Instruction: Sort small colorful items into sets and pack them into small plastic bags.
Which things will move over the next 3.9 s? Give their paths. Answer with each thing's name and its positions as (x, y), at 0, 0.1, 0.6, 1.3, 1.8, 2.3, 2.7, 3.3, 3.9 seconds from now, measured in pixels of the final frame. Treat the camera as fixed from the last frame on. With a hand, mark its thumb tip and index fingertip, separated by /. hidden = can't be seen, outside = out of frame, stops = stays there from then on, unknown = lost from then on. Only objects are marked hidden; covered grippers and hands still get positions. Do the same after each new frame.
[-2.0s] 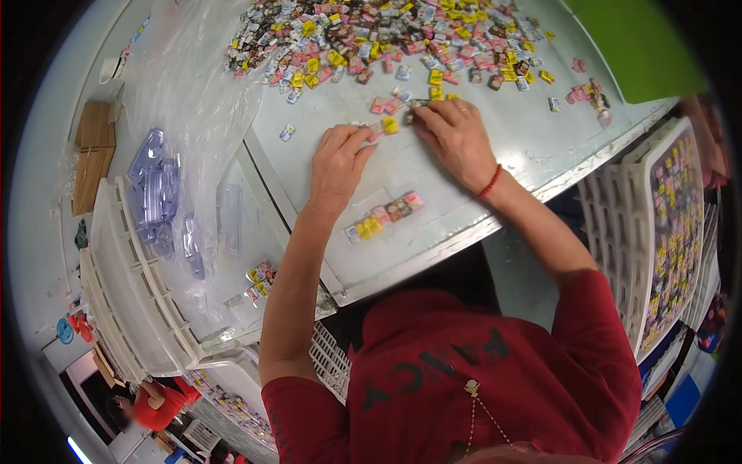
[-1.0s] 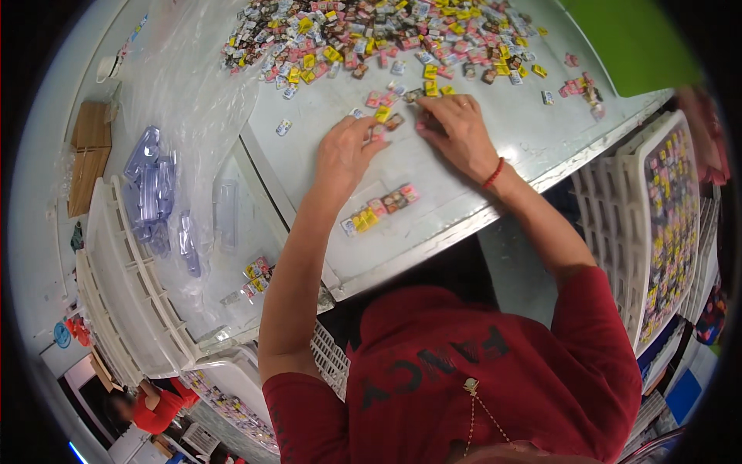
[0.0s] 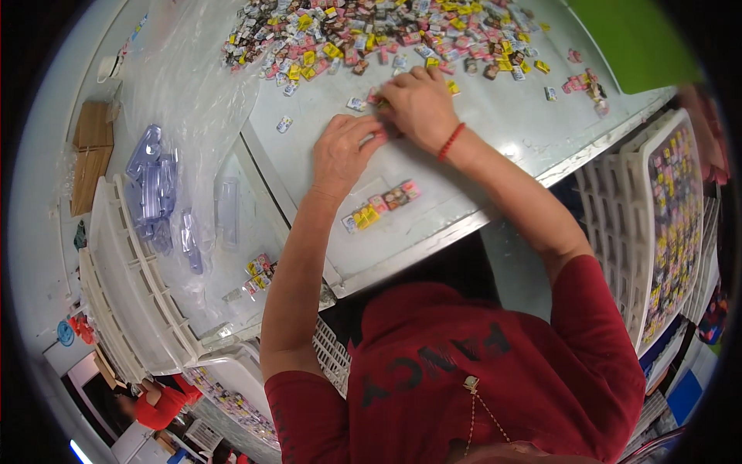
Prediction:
clear plastic blister tray: (381, 204) (381, 204) (381, 204) (381, 204) (381, 204) (381, 204) (380, 202) (312, 239) (263, 274)
small yellow eraser: (383, 106) (388, 110) (419, 137) (401, 157) (373, 193) (369, 190) (376, 191) (300, 235) (253, 269)
small brown eraser: (393, 130) (394, 129) (397, 125) (384, 137) (379, 156) (374, 174) (370, 189) (301, 226) (255, 264)
small pink eraser: (378, 135) (374, 134) (386, 129) (374, 140) (369, 159) (364, 177) (361, 191) (298, 224) (255, 262)
left hand: (379, 140)/(374, 126) (376, 141)/(372, 127) (387, 138)/(385, 122) (387, 150)/(383, 135) (369, 197)/(366, 187) (391, 220)/(375, 186) (333, 227)/(317, 211) (277, 258)/(268, 246) (236, 288)/(230, 282)
right hand: (384, 107)/(384, 92) (390, 107)/(388, 92) (425, 145)/(418, 129) (416, 151)/(409, 136) (393, 185)/(380, 176) (398, 200)/(382, 185) (431, 173)/(427, 151) (358, 210)/(350, 195) (309, 237)/(303, 220)

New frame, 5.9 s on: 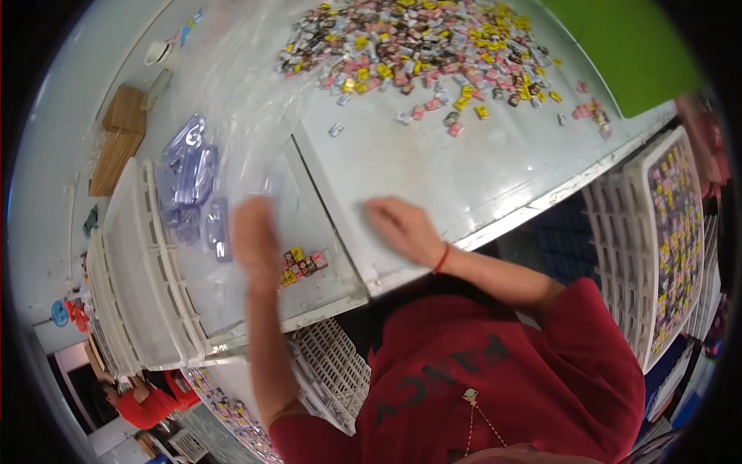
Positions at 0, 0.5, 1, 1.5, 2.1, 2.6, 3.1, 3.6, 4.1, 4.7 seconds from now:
clear plastic blister tray: (264, 195) (408, 203) stops
row of pink and blue erasers: hidden (410, 117) (412, 131) (406, 132) (414, 137) (422, 136) (418, 136) (413, 136) stops
small brown eraser: hidden hidden hidden hidden hidden (449, 121) (450, 120) (449, 122) (373, 153) (380, 144)
small pale blue eraser: hidden hidden (427, 106) (427, 106) (429, 107) (463, 154) (465, 158) (465, 156) (453, 154) (436, 127)
left hand: (263, 212)/(262, 201) (408, 135)/(392, 115) (409, 153)/(401, 119) (404, 142)/(402, 117) (412, 148)/(408, 124) (427, 146)/(426, 123) (443, 127)/(451, 115) (445, 126)/(447, 113) (376, 160)/(372, 149) (381, 151)/(377, 140)
right hand: (375, 222)/(367, 211) (446, 112)/(444, 94) (452, 124)/(445, 107) (430, 139)/(426, 119) (438, 115)/(429, 101) (467, 163)/(466, 147) (478, 150)/(477, 140) (476, 157)/(476, 144) (457, 164)/(455, 144) (442, 133)/(442, 118)

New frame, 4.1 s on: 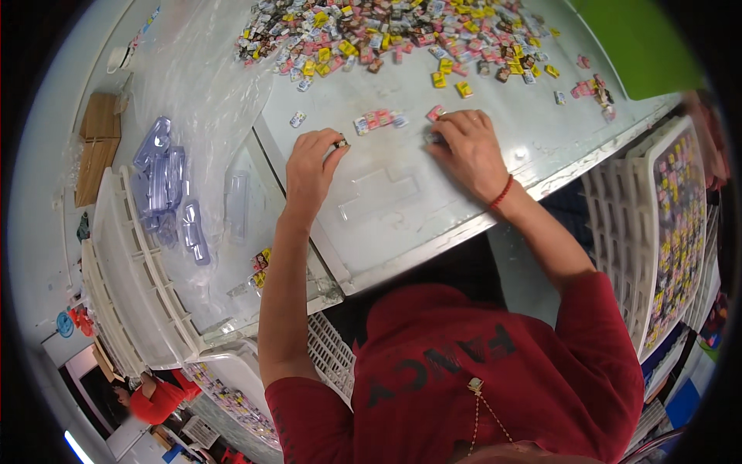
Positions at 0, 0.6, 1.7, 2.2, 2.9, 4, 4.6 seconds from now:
row of pink and blue erasers: (380, 121) (382, 120) (372, 132) (372, 204) (382, 198) stops
small pale blue eraser: (432, 137) (413, 106) hidden hidden hidden hidden hidden
small yellow eraser: (464, 89) (464, 89) (464, 89) (464, 89) (464, 89) (423, 124) (417, 151)
left hand: (345, 150)/(339, 137) (350, 138)/(345, 126) (365, 141)/(363, 120) (369, 211)/(371, 198) (389, 231)/(370, 189) (403, 220)/(396, 186) (400, 223)/(398, 189)
right hand: (437, 149)/(434, 127) (419, 113)/(419, 97) (397, 135)/(390, 117) (399, 200)/(387, 183) (418, 153)/(417, 117) (431, 130)/(421, 113) (428, 193)/(414, 181)

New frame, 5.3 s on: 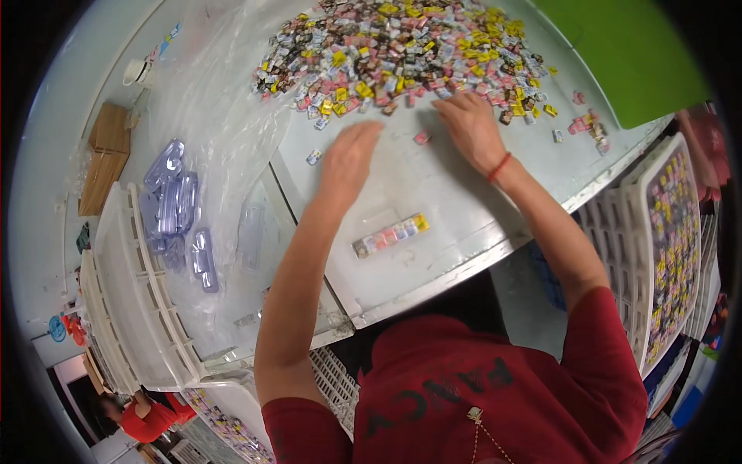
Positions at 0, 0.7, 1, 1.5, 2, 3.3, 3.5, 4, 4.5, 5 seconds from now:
small yellow eraser: hidden hidden (451, 110) (453, 134) (455, 159) (391, 213) (387, 208) (387, 208) (392, 207) (396, 207)
small pink eraser: (422, 138) (422, 138) (422, 138) (425, 138) (428, 139) hidden hidden hidden (382, 212) (385, 211)
small brown eraser: hidden hidden (404, 146) (409, 151) (412, 140) hidden hidden hidden hidden (374, 216)
left hand: (373, 144)/(378, 127) (399, 150)/(400, 132) (411, 155)/(408, 133) (421, 163)/(419, 132) (422, 151)/(425, 122) (377, 229)/(379, 218) (379, 227)/(380, 218) (378, 229)/(380, 217) (398, 255)/(373, 215) (346, 247)/(337, 230)
right hand: (443, 119)/(436, 104) (440, 109)/(434, 96) (481, 147)/(478, 131) (453, 127)/(447, 111) (455, 169)/(455, 151) (398, 217)/(393, 208) (397, 219)/(394, 210) (403, 223)/(397, 213) (431, 212)/(427, 190) (427, 210)/(425, 193)

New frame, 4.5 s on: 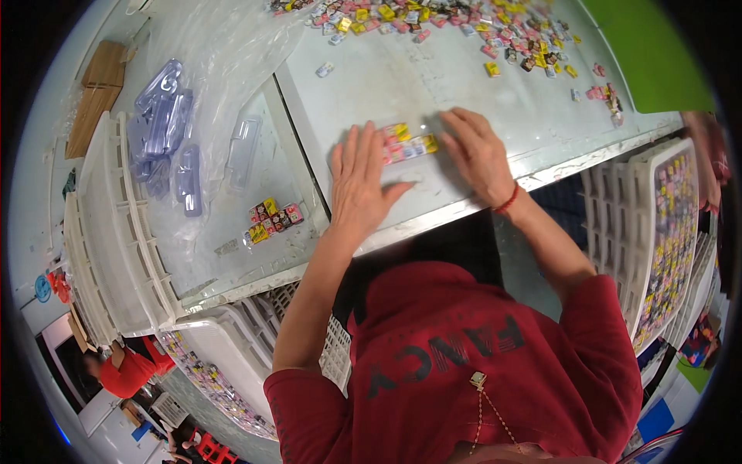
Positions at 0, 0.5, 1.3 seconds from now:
small yellow eraser: (401, 131) (405, 132) (415, 136)
small pink eraser: (390, 135) (393, 136) (404, 139)
left hand: (401, 184)/(381, 135) (346, 169)/(339, 151) (359, 177)/(351, 158)
right hand: (443, 140)/(442, 115) (438, 140)/(436, 123) (447, 146)/(443, 132)

